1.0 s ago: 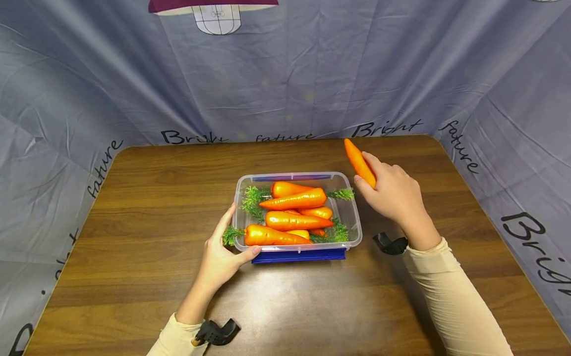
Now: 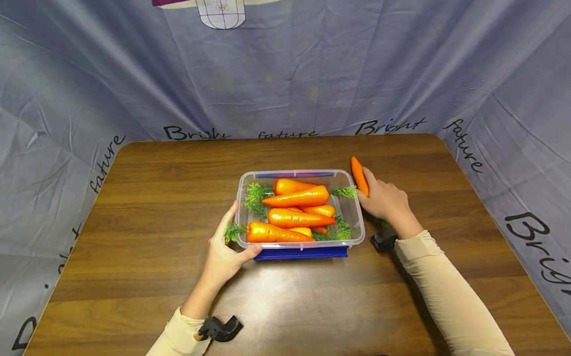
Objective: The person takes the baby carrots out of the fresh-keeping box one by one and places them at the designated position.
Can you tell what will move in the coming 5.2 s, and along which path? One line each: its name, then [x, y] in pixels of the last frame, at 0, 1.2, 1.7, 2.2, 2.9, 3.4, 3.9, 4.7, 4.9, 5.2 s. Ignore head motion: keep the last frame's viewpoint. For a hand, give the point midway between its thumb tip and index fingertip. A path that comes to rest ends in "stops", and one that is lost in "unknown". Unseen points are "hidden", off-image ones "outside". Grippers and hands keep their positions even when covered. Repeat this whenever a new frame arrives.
orange carrot with green top: [299, 198] [299, 198] [299, 198] [292, 202] [295, 204] [308, 190] [349, 164] [388, 165] [388, 168] [387, 170]
right hand: [365, 177] [315, 189] [306, 200] [304, 203] [304, 204] [313, 190] [349, 162] [387, 158] [388, 160] [387, 164]

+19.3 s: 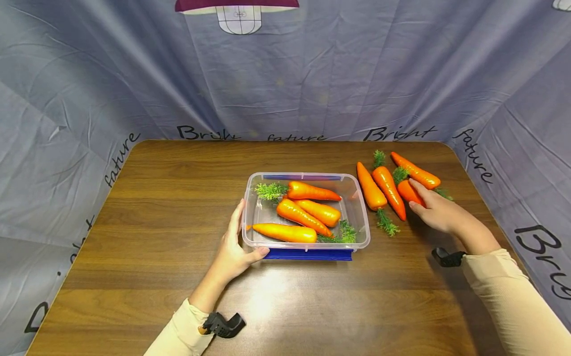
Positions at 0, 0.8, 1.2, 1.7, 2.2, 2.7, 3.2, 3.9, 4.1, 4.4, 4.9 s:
orange carrot with green top: [414, 196] [412, 197] [412, 196] [414, 197] [428, 196] stops
right hand: [414, 190] [415, 191] [416, 192] [417, 193] [411, 175] [337, 173] [300, 192] [299, 200] [302, 199] [302, 200] [304, 207]

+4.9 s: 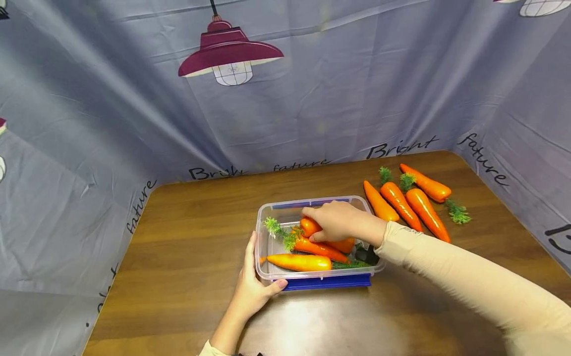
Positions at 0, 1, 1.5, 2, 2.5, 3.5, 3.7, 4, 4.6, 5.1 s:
orange carrot with green top: [315, 227] [321, 237] [327, 242] [327, 234] [369, 212] [401, 261] [403, 261] [398, 259] [403, 269] [403, 269]
right hand: [315, 233] [320, 235] [319, 237] [322, 230] [367, 201] [392, 253] [390, 256] [390, 255] [382, 214] [336, 218]

